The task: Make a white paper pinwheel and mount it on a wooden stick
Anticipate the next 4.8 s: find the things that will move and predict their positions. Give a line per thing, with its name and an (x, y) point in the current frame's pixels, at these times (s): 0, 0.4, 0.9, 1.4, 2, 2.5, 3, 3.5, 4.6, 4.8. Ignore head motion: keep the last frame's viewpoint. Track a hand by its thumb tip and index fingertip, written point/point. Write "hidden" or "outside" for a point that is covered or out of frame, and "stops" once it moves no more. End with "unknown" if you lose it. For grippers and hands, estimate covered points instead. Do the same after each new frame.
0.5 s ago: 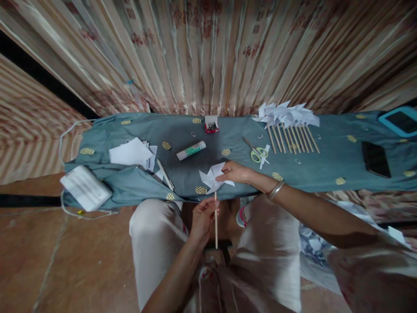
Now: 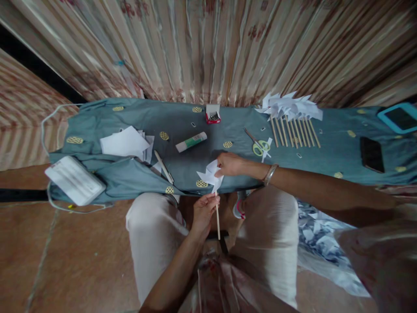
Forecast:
white paper pinwheel on wooden stick: (214, 179) (214, 178) (213, 178) (213, 178) (215, 176) (217, 177) (218, 176) (219, 134) (238, 124) (243, 127)
left hand: (223, 197)/(217, 195) (223, 196)/(217, 196) (222, 195)/(217, 196) (221, 195)/(217, 196) (221, 195)/(217, 196) (221, 195)/(216, 196) (222, 195)/(216, 196) (225, 159)/(216, 158) (235, 152)/(228, 151) (237, 155)/(230, 154)
right hand: (217, 177)/(217, 172) (216, 177)/(218, 173) (216, 176)/(217, 172) (216, 176)/(220, 175) (221, 178)/(220, 172) (222, 179)/(220, 173) (223, 176)/(221, 167) (250, 135)/(238, 144) (269, 126)/(268, 125) (262, 125)/(261, 125)

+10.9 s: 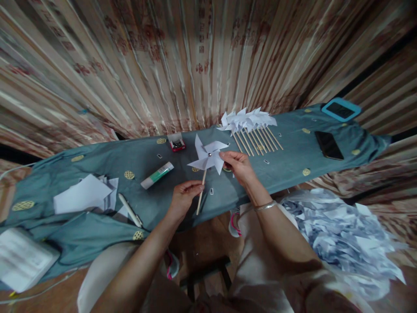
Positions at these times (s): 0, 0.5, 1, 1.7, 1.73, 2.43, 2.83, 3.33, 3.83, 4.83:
white paper pinwheel on wooden stick: (208, 157) (207, 156) (202, 154) (194, 148) (196, 146) (223, 127) stops
black smartphone: (329, 145) (329, 145) (329, 145) (329, 145) (329, 145) (329, 145) (329, 145) hidden hidden (162, 185)
left hand: (207, 186)/(203, 185) (207, 185)/(203, 184) (205, 183)/(201, 181) (199, 180)/(197, 178) (200, 180)/(197, 178) (203, 184)/(202, 181) (206, 193)/(208, 190) (205, 194)/(208, 189) (207, 191)/(209, 187) (139, 175)/(161, 172)
right hand: (219, 153)/(221, 162) (214, 158)/(218, 165) (205, 172)/(209, 178) unknown

